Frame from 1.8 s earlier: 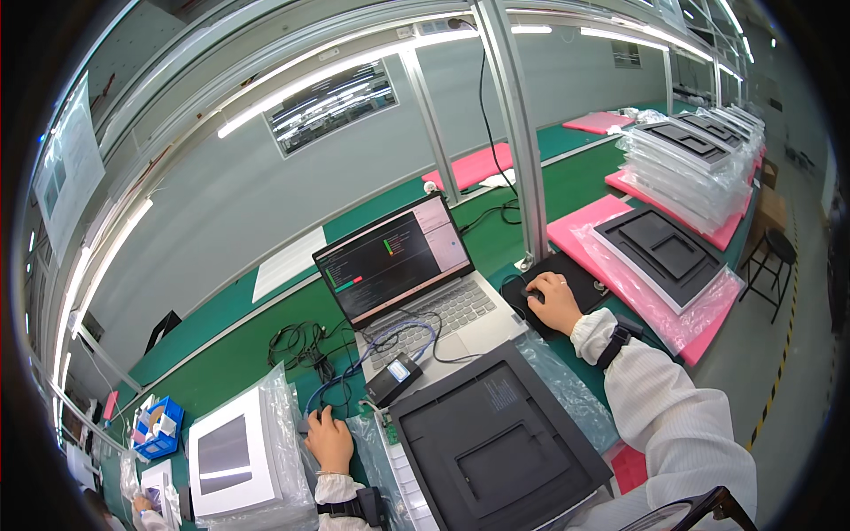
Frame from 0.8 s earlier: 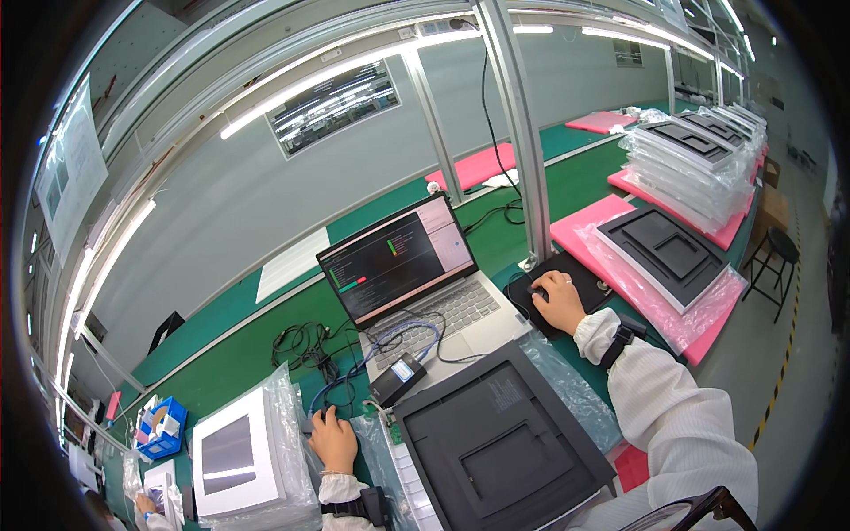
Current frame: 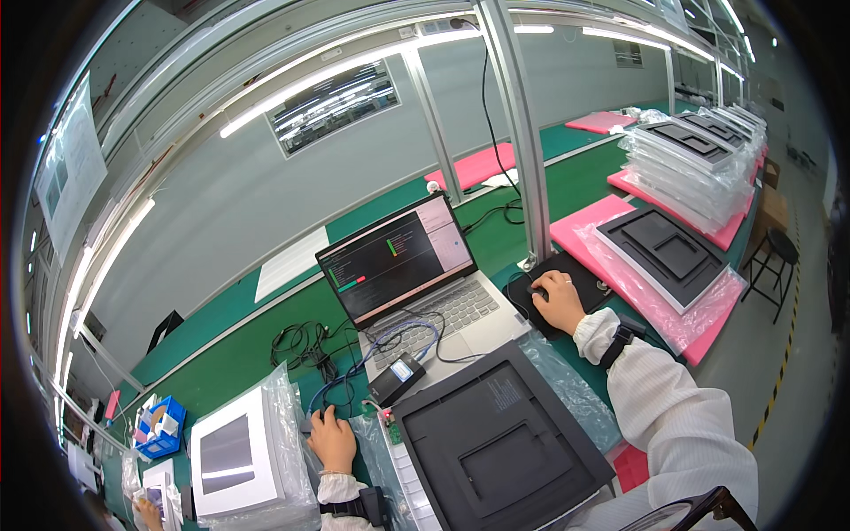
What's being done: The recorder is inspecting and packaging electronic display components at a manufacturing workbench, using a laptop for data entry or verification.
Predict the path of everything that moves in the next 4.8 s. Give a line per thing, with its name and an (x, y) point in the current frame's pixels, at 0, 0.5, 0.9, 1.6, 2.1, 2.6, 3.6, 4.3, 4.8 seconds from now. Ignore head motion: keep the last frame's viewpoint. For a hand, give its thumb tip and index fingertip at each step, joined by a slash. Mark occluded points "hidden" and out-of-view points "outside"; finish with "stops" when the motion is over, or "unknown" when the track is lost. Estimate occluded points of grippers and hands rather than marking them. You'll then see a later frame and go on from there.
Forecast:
black computer mouse: (541, 297) (541, 297) (540, 298) (537, 298) (536, 299) (523, 294) stops

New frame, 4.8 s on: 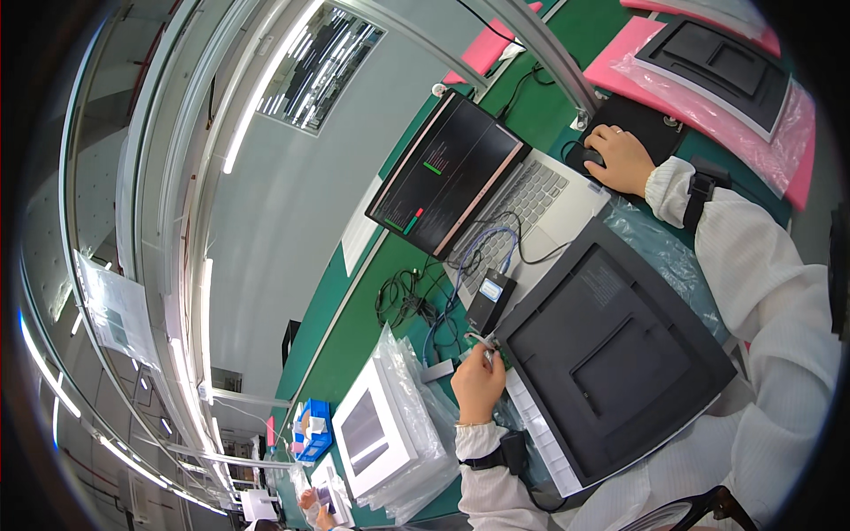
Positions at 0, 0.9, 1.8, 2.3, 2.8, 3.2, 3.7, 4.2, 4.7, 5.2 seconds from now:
display frame with black back cover: (611, 352) (611, 352) (606, 351) (591, 361) (586, 362) (584, 369) (581, 370) (584, 373) (595, 382) (596, 375)
left hand: (498, 355)/(492, 349) (475, 353)/(470, 353) (557, 412)/(547, 429) (540, 418)/(533, 437) (535, 417)/(526, 435) (533, 422)/(526, 441) (530, 425)/(522, 444) (532, 426)/(525, 445) (552, 459)/(543, 481) (568, 479)/(574, 496)
right hand: (591, 165)/(591, 148) (579, 148)/(573, 128) (699, 359)/(690, 331) (687, 368)/(674, 350) (683, 368)/(669, 351) (681, 375)/(669, 361) (679, 380)/(668, 370) (680, 384)/(666, 372) (702, 396)/(717, 375) (636, 441)/(648, 455)

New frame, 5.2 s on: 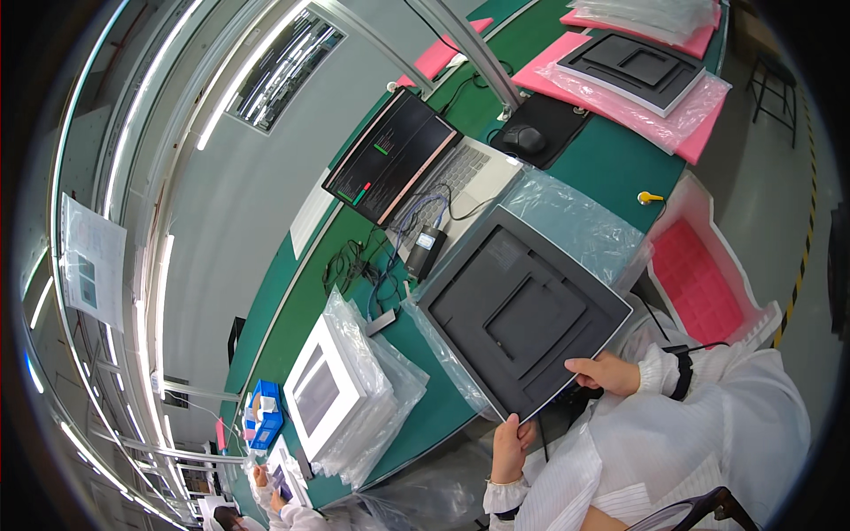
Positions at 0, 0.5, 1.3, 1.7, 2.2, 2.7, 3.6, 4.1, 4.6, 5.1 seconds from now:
display frame with black back cover: (522, 312) (554, 314) (544, 306) (511, 295) (510, 296) (538, 297) (647, 124) (641, 17) (611, 48) (640, 49)
clear plastic bag: (568, 228) (568, 228) (476, 309) (514, 304) (522, 303) (540, 311) (609, 173) (619, 60) (625, 71) (620, 75)
left hand: (512, 414)/(521, 432) (526, 428)/(545, 431) (520, 430)/(526, 440) (518, 436)/(532, 442) (495, 415)/(521, 415) (481, 418)/(499, 419) (498, 246)/(511, 252) (469, 257)/(483, 262) (455, 257)/(469, 261) (450, 264)/(461, 259)
right hand: (568, 364)/(583, 379) (618, 332)/(612, 345) (563, 206)/(583, 208) (563, 204)/(589, 203) (651, 250)/(654, 272) (639, 251)/(635, 277) (716, 191)/(701, 182) (661, 67)/(656, 70) (656, 81)/(662, 94) (649, 97)/(669, 95)

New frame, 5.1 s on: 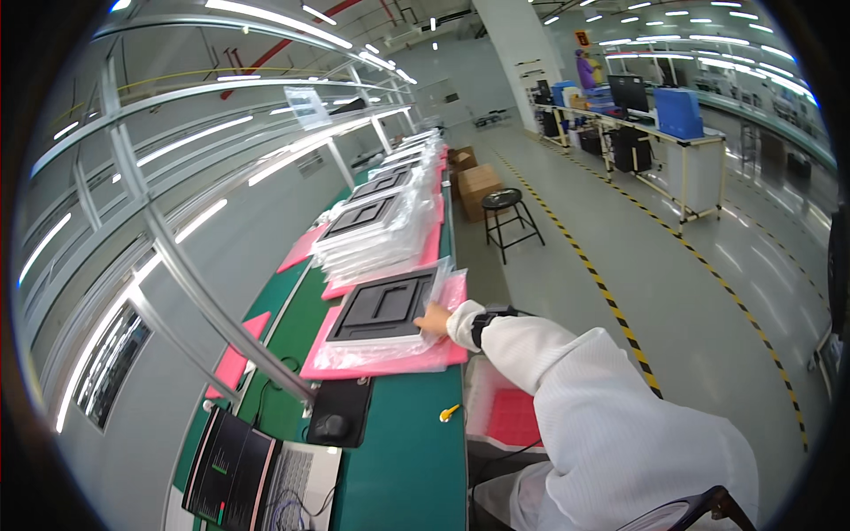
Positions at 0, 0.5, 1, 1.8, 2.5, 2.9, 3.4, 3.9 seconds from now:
display frame with black back cover: (385, 307) (397, 295) (378, 306) (344, 359) stops
left hand: outside outside outside outside/(371, 529) unknown
right hand: (413, 329)/(428, 315) (416, 321)/(429, 328) (421, 318)/(434, 326) (426, 308)/(427, 306) (363, 395)/(361, 398) outside outside outside

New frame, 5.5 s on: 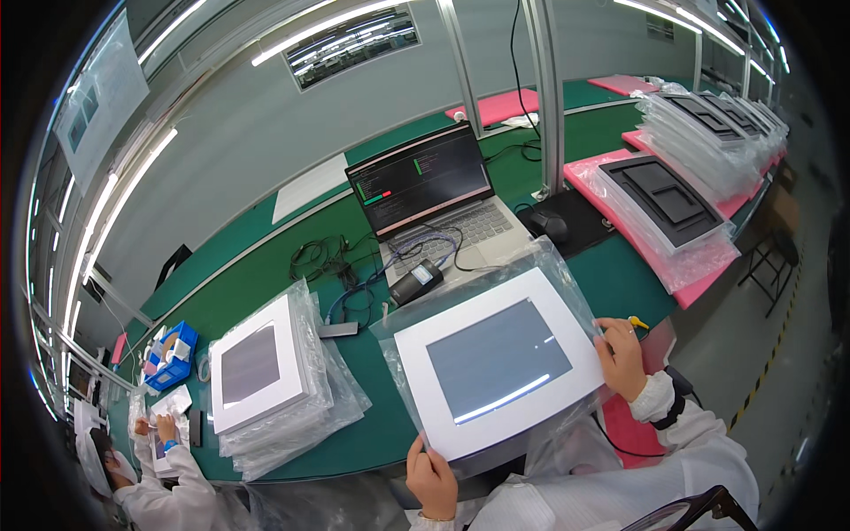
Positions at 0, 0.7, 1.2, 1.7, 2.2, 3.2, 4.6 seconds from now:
display frame with black back cover: (497, 361) (486, 368) (484, 319) (544, 279) (508, 378) (497, 368) (493, 361)
clear plastic bag: (491, 348) (489, 358) (493, 394) (443, 379) (421, 384) stops
left hand: (433, 453)/(435, 463) (427, 451)/(429, 462) (426, 448)/(429, 458) (429, 450)/(431, 461) (459, 458)/(483, 462) (474, 460)/(455, 446) (483, 463)/(479, 452)
right hand: (598, 344)/(606, 344) (535, 416)/(521, 409) (533, 332)/(555, 311) (645, 242)/(623, 248) (579, 315)/(565, 342) (542, 436)/(558, 415) (509, 342)/(484, 305)

